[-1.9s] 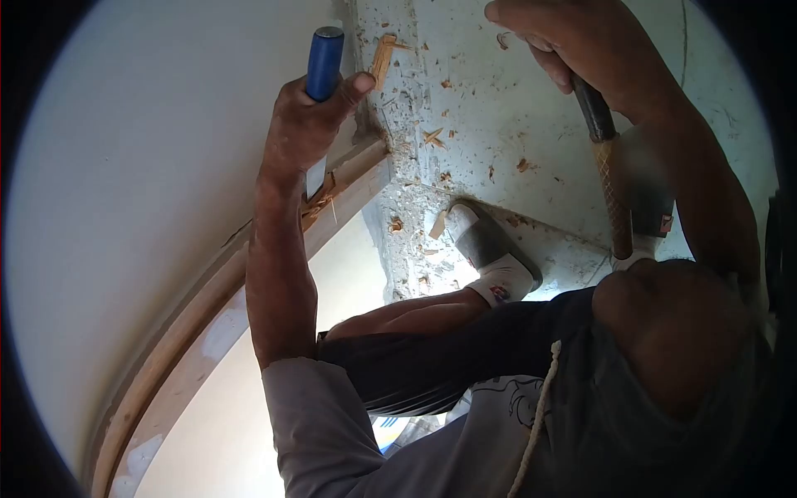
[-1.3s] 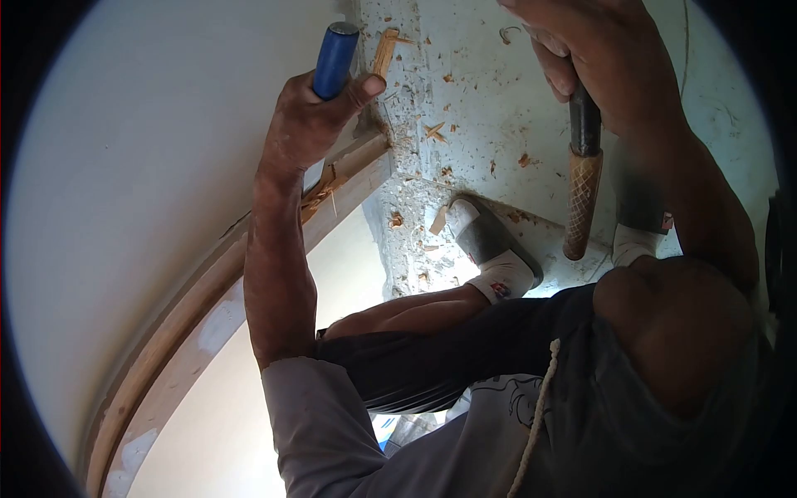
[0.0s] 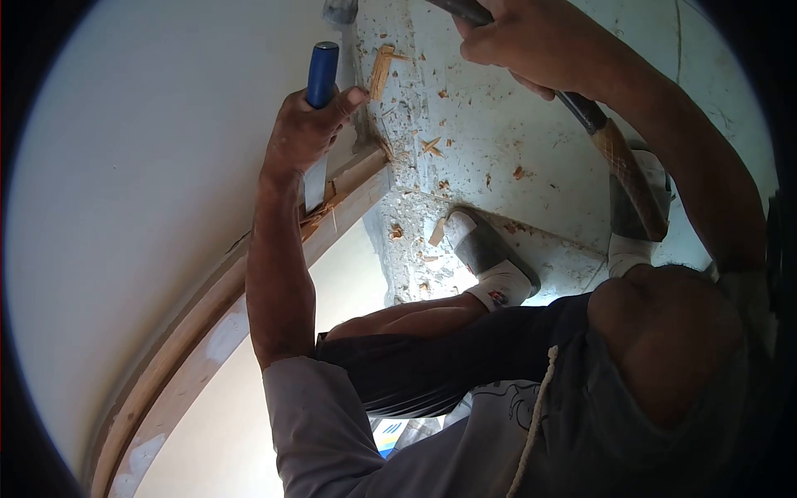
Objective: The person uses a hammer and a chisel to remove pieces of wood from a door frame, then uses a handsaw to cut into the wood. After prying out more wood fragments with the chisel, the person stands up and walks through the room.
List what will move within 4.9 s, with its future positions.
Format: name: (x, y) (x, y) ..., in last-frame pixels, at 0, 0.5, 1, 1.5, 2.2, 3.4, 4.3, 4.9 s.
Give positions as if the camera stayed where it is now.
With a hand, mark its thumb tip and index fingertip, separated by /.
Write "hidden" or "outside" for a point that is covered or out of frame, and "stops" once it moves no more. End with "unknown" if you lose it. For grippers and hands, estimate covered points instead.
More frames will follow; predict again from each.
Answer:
blue-handled chisel: (318, 124) (331, 130) (339, 127) (328, 120) (336, 123) (281, 138) (303, 141) (310, 139)
claw hammer: (554, 85) (552, 103) (561, 101) (567, 100) (548, 106) (561, 112) (556, 111) (559, 75)
left hand: (367, 85)/(337, 116) (380, 101)/(349, 129) (391, 96)/(366, 131) (377, 82)/(355, 115) (382, 92)/(355, 117) (326, 84)/(316, 127) (359, 109)/(326, 143) (364, 112)/(330, 145)
right hand: (489, 47)/(501, 49) (478, 62)/(497, 60) (502, 41)/(521, 43) (500, 44)/(526, 45) (487, 74)/(499, 66) (513, 76)/(524, 76) (497, 40)/(512, 35) (486, 56)/(491, 49)

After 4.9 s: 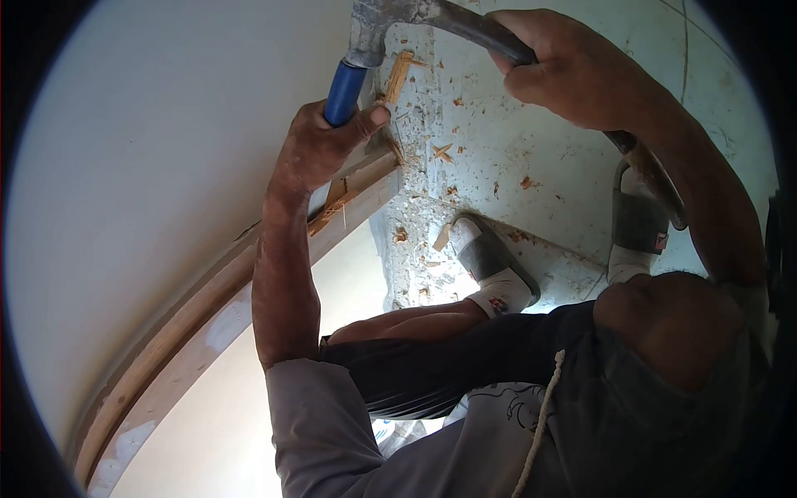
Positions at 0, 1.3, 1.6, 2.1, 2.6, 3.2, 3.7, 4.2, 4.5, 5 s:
blue-handled chisel: (334, 132) (407, 223) (416, 212) (429, 196) (433, 203) (437, 209) (438, 204) (435, 207) (433, 209) (430, 212)
claw hammer: (575, 90) (554, 133) stops
bunch of wood splinters: (331, 209) (331, 209) (331, 209) (333, 210) (359, 189) (370, 118) (381, 77) stops
left hand: (389, 110)/(352, 140) (441, 234)/(426, 232) (477, 207)/(476, 187) (447, 210)/(453, 185) (472, 197)/(478, 184) (462, 214)/(458, 198) (459, 208)/(459, 184) (454, 210)/(457, 188) (470, 213)/(471, 189) (464, 224)/(454, 210)
right hand: (509, 68)/(515, 61) (508, 84)/(501, 51) (312, 239)/(310, 215) (315, 226)/(317, 223) (350, 204)/(342, 189) (344, 149)/(338, 132) (307, 229)/(305, 222) (314, 189)/(314, 186) (334, 200)/(325, 197) (455, 192)/(446, 176)

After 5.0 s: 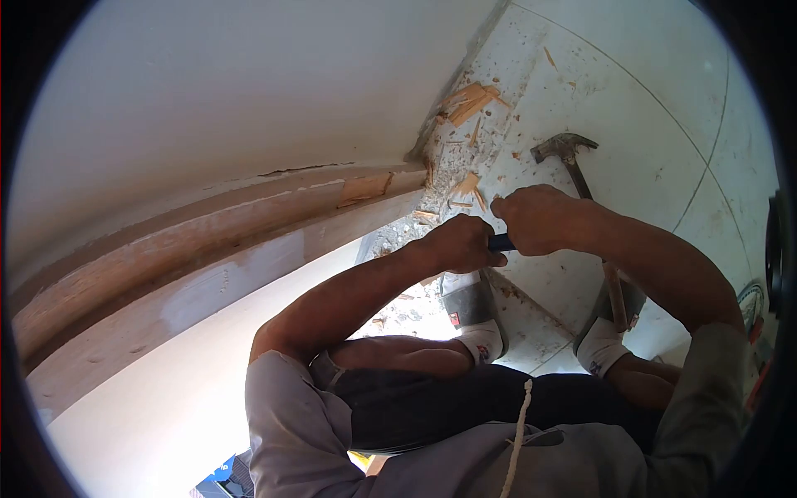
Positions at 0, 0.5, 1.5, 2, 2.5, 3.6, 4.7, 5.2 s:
blue-handled chisel: (463, 244) (463, 229) (456, 209) (454, 216) (447, 228) (457, 224) (439, 229) (436, 237)
left hand: (500, 266)/(485, 250) (505, 249)/(499, 242) (499, 227)/(495, 218) (488, 239)/(487, 232) (478, 259)/(471, 254) (489, 258)/(488, 251) (477, 254)/(475, 247) (471, 265)/(468, 256)
right hand: (515, 234)/(505, 216) (519, 267)/(527, 258) (510, 238)/(513, 224) (502, 253)/(504, 240) (486, 277)/(494, 267) (495, 277)/(508, 274) (491, 277)/(500, 272) (477, 284)/(487, 265)

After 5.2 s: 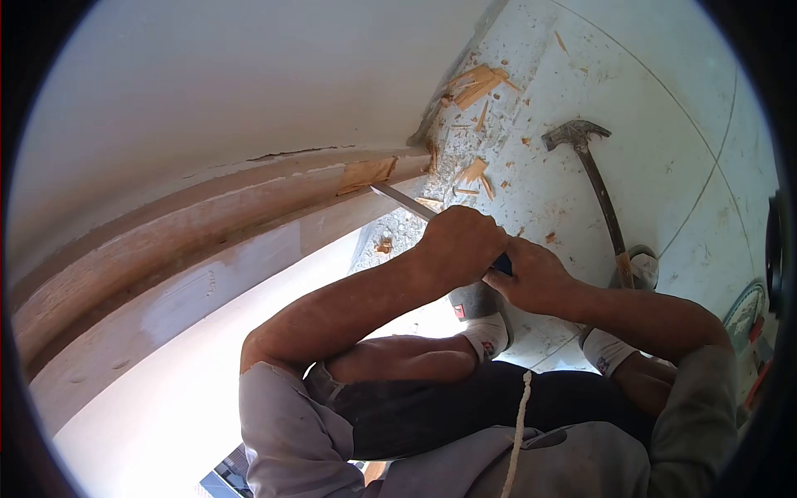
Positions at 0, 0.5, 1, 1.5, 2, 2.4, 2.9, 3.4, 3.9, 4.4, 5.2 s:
left hand: (481, 257)/(477, 247) (490, 259)/(482, 255) (484, 254)/(474, 250) (478, 251)/(471, 248) (473, 253)/(462, 258) (470, 255)/(461, 260) (468, 257)/(463, 255) (468, 255)/(463, 253) (463, 265)/(455, 263) (461, 267)/(454, 265) (484, 240)/(476, 235)
right hand: (486, 277)/(497, 257) (500, 283)/(514, 277) (501, 284)/(503, 283) (497, 279)/(502, 277) (484, 281)/(488, 272) (484, 282)/(482, 270) (485, 279)/(483, 268) (485, 282)/(488, 279) (473, 289)/(479, 291) (471, 289)/(474, 284) (492, 263)/(503, 249)

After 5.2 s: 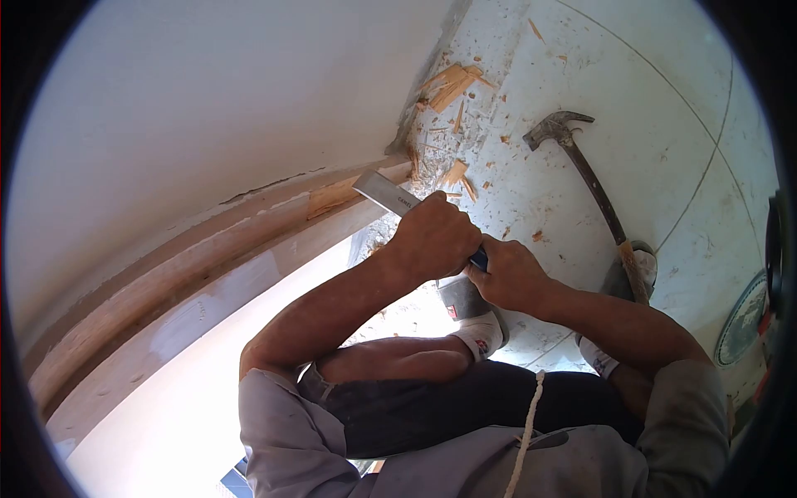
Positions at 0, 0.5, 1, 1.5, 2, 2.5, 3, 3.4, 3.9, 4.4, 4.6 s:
blue-handled chisel: (423, 220) (416, 236) (410, 240) (402, 247) (408, 244) (407, 244) (405, 244) (408, 242) (397, 251) (390, 259) (388, 255)
left hand: (460, 246)/(451, 242) (449, 267)/(443, 262) (438, 275)/(435, 264) (427, 282)/(426, 278) (440, 276)/(436, 272) (437, 276)/(436, 272) (432, 273)/(432, 267) (438, 273)/(435, 270) (429, 285)/(428, 281) (416, 294)/(418, 291) (416, 291)/(416, 286)
right hand: (469, 268)/(482, 253) (459, 288)/(467, 276) (453, 294)/(466, 285) (438, 306)/(452, 300) (449, 304)/(460, 288) (449, 307)/(462, 294) (444, 293)/(453, 285) (442, 303)/(455, 295) (437, 313)/(450, 300) (421, 327)/(441, 315) (420, 330)/(437, 324)

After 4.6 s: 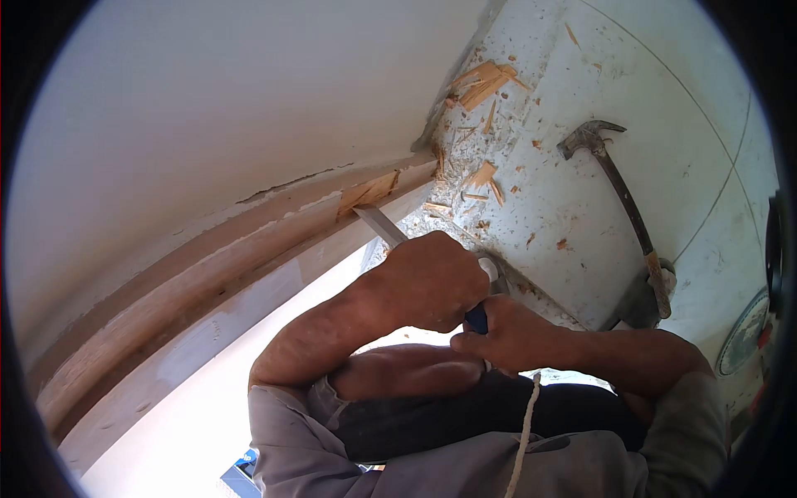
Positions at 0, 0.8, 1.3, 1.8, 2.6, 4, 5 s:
blue-handled chisel: (421, 263) (435, 252) (437, 249) (435, 251) (431, 250) (437, 248) (456, 227)
left hand: (451, 302)/(450, 297) (471, 286)/(470, 281) (474, 278)/(473, 272) (467, 282)/(466, 277) (462, 283)/(459, 279) (471, 280)/(469, 274) (490, 266)/(489, 258)
right hand: (455, 344)/(469, 336) (474, 318)/(485, 301) (486, 307)/(491, 293) (479, 312)/(493, 307) (470, 311)/(479, 307) (475, 303)/(484, 303) (489, 288)/(503, 270)

